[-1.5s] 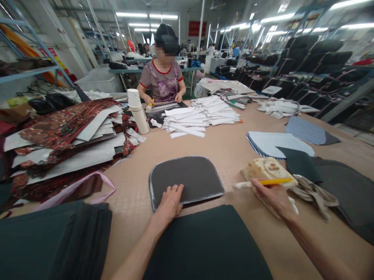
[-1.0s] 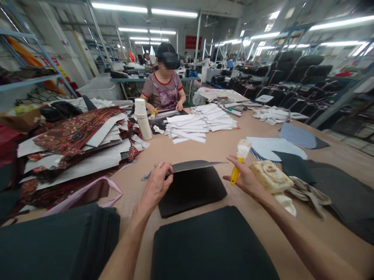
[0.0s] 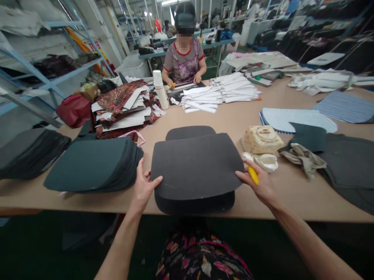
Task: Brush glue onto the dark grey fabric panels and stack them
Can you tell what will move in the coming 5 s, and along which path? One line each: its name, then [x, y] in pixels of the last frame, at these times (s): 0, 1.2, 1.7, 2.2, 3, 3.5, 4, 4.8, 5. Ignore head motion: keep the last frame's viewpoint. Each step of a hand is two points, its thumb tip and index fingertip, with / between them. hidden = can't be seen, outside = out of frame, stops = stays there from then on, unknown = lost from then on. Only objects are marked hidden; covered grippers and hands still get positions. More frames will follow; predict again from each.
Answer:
yellow-handled glue brush: hidden [237, 186] [238, 186] [237, 185] [238, 185] [238, 186] [238, 186] [232, 193] [231, 193]
dark grey fabric panel: [197, 166] [192, 182] [193, 181] [190, 182] [190, 181] [191, 181] [189, 182] stops
left hand: [163, 175]/[144, 159] [163, 184]/[150, 168] unknown

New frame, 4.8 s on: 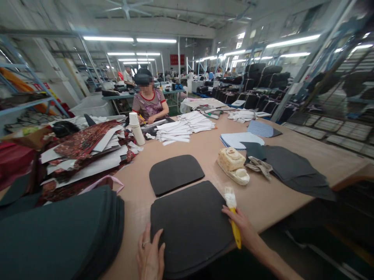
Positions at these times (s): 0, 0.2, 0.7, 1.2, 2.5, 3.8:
yellow-handled glue brush: [234, 217] [233, 218] [235, 212] [220, 204] [224, 202] [216, 202]
dark grey fabric panel: [192, 226] [191, 224] [190, 216] [190, 222] [196, 196] [195, 221]
left hand: [158, 242]/[161, 233] [173, 228]/[176, 218] [206, 208]/[209, 196] [206, 199]/[203, 188] [206, 181]/[207, 183] [186, 206]/[184, 193]
right hand: [232, 224]/[222, 212] [233, 223]/[222, 212] [229, 218]/[221, 206] [217, 209]/[210, 200] [218, 204]/[213, 203] [209, 210]/[207, 203]

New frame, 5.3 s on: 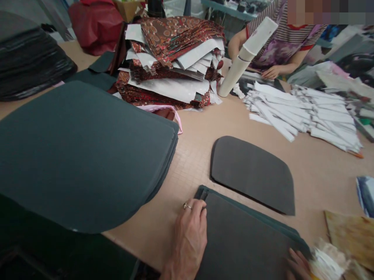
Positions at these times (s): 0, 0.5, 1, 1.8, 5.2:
yellow-handled glue brush: hidden hidden hidden [308, 279] outside
dark grey fabric panel: [243, 253] [241, 249] [243, 255] [244, 263] [240, 270]
left hand: [200, 210]/[208, 210] [200, 208]/[209, 208] [203, 207]/[211, 205] [208, 210]/[223, 202] [198, 224]/[207, 217]

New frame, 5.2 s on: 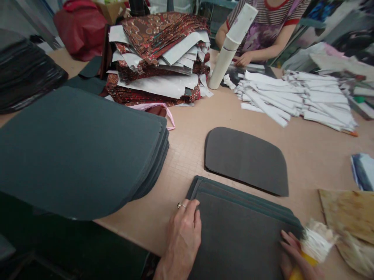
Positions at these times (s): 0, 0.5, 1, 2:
yellow-handled glue brush: [307, 257] [311, 255] [305, 257] [283, 251]
dark grey fabric panel: [236, 249] [238, 246] [237, 249] [250, 258]
left hand: [192, 211]/[200, 203] [192, 212]/[200, 204] [192, 210]/[201, 202] [229, 232]/[241, 213]
right hand: [280, 251]/[278, 240] [278, 252]/[278, 236] [279, 252]/[277, 238] [268, 246]/[262, 235]

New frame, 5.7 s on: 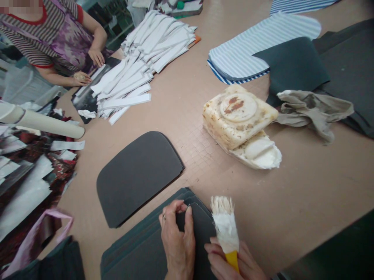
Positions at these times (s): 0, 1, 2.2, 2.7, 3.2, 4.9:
yellow-handled glue brush: [230, 249] [195, 241] hidden hidden hidden [228, 258]
dark grey fabric panel: [169, 264] outside outside outside outside hidden
dark green fabric panel: outside outside outside outside outside [186, 222]
left hand: [187, 209]/[183, 204] [159, 271]/[148, 249] outside outside unknown
right hand: [217, 260]/[204, 258] [186, 245]/[178, 241] unknown

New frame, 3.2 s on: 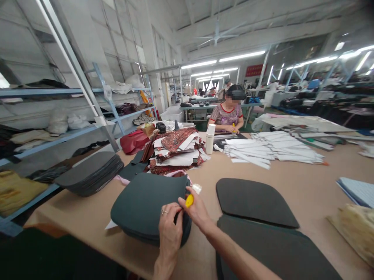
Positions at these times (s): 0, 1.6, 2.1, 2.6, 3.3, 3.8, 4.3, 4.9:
yellow-handled glue brush: hidden outside [292, 191] [236, 188] [227, 179] [237, 164] [250, 167] [288, 173]
dark green fabric panel: [148, 202] [269, 268] stops
left hand: [180, 210]/[182, 210] [227, 254]/[216, 251] [269, 216]/[261, 208] [262, 215]/[250, 206] [259, 214]/[250, 205] [258, 212]/[250, 205] [255, 215]/[251, 208] [247, 210]/[249, 207]

